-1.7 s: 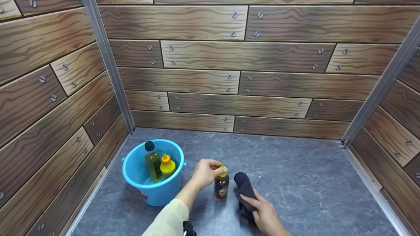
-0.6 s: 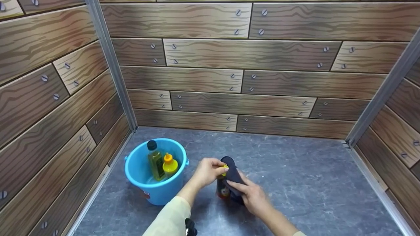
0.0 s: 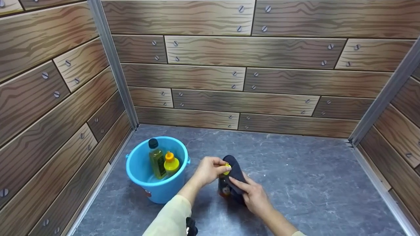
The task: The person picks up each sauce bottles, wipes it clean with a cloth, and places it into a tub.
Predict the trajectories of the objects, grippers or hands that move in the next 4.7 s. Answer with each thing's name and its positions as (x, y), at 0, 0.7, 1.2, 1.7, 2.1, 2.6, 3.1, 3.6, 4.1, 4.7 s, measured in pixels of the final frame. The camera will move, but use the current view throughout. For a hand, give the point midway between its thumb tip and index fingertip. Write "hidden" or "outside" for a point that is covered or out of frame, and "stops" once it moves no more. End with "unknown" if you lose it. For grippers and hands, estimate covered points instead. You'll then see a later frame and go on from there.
black and pink cloth: (236, 178) (233, 180) (234, 182) (235, 185) (239, 190) (241, 191) (249, 193) (261, 193) stops
right hand: (240, 186) (234, 192) (234, 195) (234, 197) (235, 203) (237, 207) (246, 208) (257, 205) stops

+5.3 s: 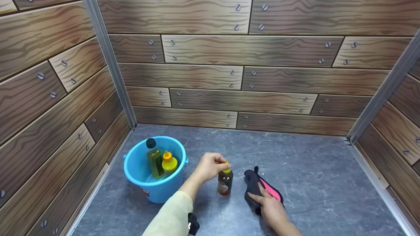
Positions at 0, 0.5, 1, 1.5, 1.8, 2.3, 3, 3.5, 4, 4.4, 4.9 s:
black and pink cloth: (261, 190) (251, 177) (239, 175) (235, 176) (234, 176) (233, 176) (234, 179) (236, 181) (237, 184) (239, 186) (241, 189)
right hand: (260, 200) (256, 186) (245, 185) (240, 186) (239, 187) (237, 189) (236, 193) (235, 194) (236, 196) (236, 199) (237, 203)

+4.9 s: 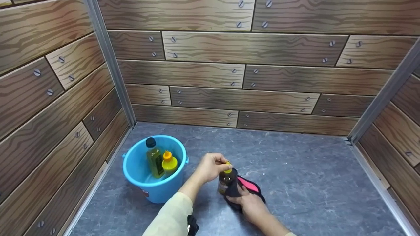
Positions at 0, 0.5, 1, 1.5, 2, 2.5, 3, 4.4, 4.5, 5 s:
black and pink cloth: (242, 189) (246, 189) (251, 189) (254, 190) (254, 190) (254, 190) (250, 180) (233, 174) (233, 175) (237, 184)
right hand: (238, 203) (241, 205) (247, 203) (249, 204) (250, 203) (251, 202) (255, 190) (240, 186) (239, 187) (238, 196)

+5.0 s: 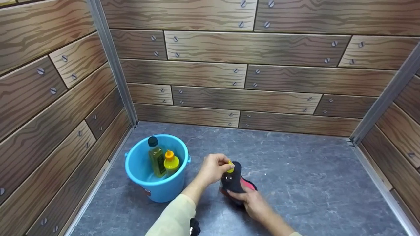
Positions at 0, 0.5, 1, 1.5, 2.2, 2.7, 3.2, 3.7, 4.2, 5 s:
black and pink cloth: (239, 184) (240, 186) (241, 188) (244, 189) (251, 189) (255, 190) (255, 190) (256, 190) (252, 178) (240, 174)
right hand: (239, 196) (238, 199) (237, 201) (240, 202) (249, 203) (253, 203) (252, 203) (253, 200) (258, 189) (247, 186)

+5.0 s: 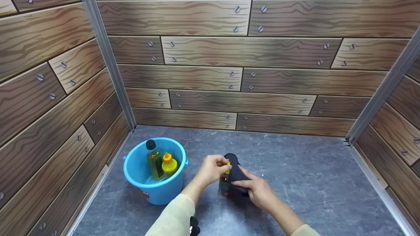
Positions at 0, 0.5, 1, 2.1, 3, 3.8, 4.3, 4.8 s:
brown sauce bottle with yellow cap: (225, 182) (225, 182) (225, 182) (226, 181) (226, 183) (225, 171) (195, 156) (163, 152)
black and pink cloth: (238, 175) (237, 175) (236, 179) (244, 186) (265, 188) (274, 190) stops
left hand: (236, 168) (236, 169) (236, 169) (237, 169) (236, 170) (228, 154) (192, 137) (161, 134)
right hand: (244, 187) (243, 188) (242, 192) (240, 200) (262, 199) (270, 200) stops

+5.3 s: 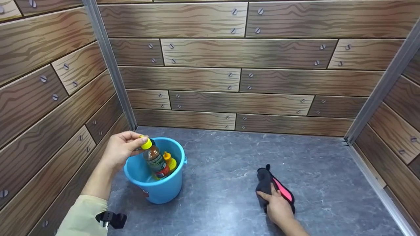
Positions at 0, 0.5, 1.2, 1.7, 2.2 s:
brown sauce bottle with yellow cap: (155, 159) (153, 169) (158, 173) (157, 177) (157, 179)
left hand: (155, 142) (159, 154) (166, 161) stops

